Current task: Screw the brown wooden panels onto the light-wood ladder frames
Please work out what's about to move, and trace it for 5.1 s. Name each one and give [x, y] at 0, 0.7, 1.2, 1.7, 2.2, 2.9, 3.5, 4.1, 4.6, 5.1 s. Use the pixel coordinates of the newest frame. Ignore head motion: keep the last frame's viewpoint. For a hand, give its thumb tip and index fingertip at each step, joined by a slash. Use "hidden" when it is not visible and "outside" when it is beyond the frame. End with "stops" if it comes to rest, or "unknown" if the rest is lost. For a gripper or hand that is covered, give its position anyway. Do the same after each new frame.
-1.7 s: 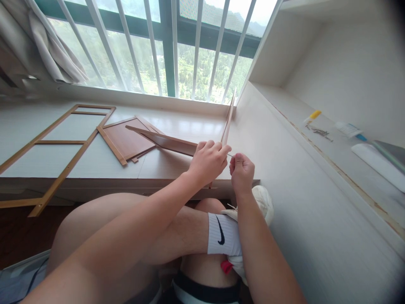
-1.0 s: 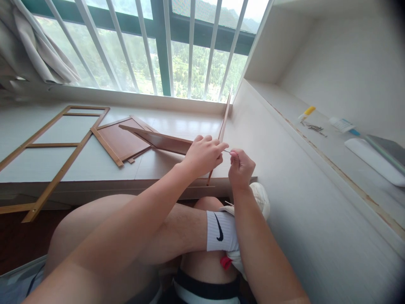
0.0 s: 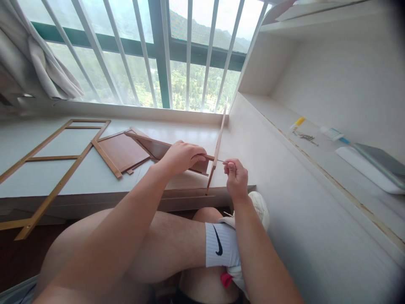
brown wooden panel: [166, 151] [167, 159] stops
left hand: [205, 156]/[206, 159] [210, 156]/[206, 159] [224, 165]/[224, 150] [224, 167]/[224, 151] [218, 162]/[224, 152] stops
right hand: [230, 163]/[223, 165] [236, 160]/[227, 164] [236, 160]/[227, 165] [237, 161]/[228, 165] [237, 157]/[229, 166] [237, 159]/[229, 164] [237, 160]/[229, 164] [236, 158]/[228, 165] [237, 154]/[229, 165] [237, 160]/[231, 169]

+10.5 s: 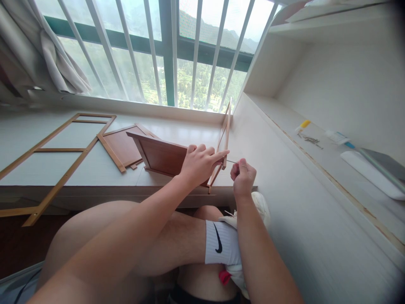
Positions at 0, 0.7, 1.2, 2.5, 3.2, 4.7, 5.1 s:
light-wood ladder frame: [226, 141] [226, 140] [226, 140] [226, 141] [228, 143] [234, 145] [234, 145]
left hand: [221, 162]/[229, 152] [220, 161]/[228, 151] [221, 161]/[229, 151] [219, 155]/[218, 155] [222, 157]/[222, 157] [226, 162]/[227, 164] [225, 162]/[226, 166]
right hand: [243, 158]/[237, 172] [239, 160]/[233, 168] [240, 159]/[234, 166] stops

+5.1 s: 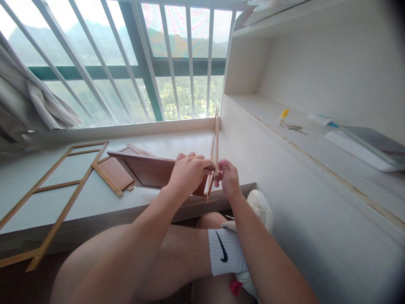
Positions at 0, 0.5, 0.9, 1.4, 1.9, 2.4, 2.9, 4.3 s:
brown wooden panel: [159, 173] [160, 176] [161, 172] [162, 171] [161, 170] [161, 170] [161, 171] [165, 166]
left hand: [210, 169]/[213, 172] [209, 167]/[211, 168] [206, 164]/[210, 161] [205, 165]/[208, 160] [206, 166]/[209, 158] [205, 165]/[209, 157] [205, 164]/[208, 158] [205, 163]/[206, 163]
right hand: [225, 160]/[220, 169] [224, 159]/[216, 168] [220, 156]/[214, 164] [226, 161]/[220, 168] [225, 162]/[220, 170] [224, 163]/[219, 173] [224, 162]/[220, 173] [234, 160]/[227, 162]

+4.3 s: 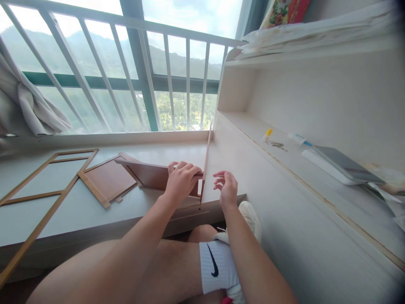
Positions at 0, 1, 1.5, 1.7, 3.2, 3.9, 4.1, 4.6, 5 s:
left hand: [200, 175]/[201, 176] [196, 190]/[193, 196] [205, 215]/[203, 208] [202, 213]/[201, 209] [199, 210]/[199, 199] [200, 209]/[198, 203] [199, 206]/[197, 203] [144, 185]/[141, 186] [142, 183]/[140, 176]
right hand: [227, 173]/[220, 174] [271, 142]/[268, 142] [286, 150]/[289, 147] [286, 149]/[287, 149] [213, 203]/[213, 205] [206, 205]/[206, 206] [206, 205]/[206, 207] [204, 204]/[203, 205] [203, 203]/[202, 205]

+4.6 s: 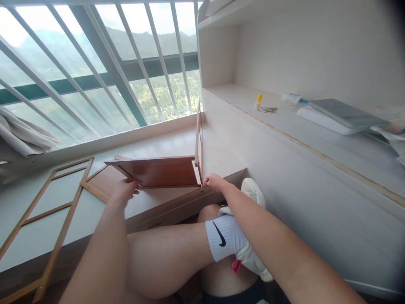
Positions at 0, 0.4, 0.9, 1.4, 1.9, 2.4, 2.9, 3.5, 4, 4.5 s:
left hand: [142, 182]/[140, 183] [140, 180]/[137, 174] [142, 184]/[140, 176] stops

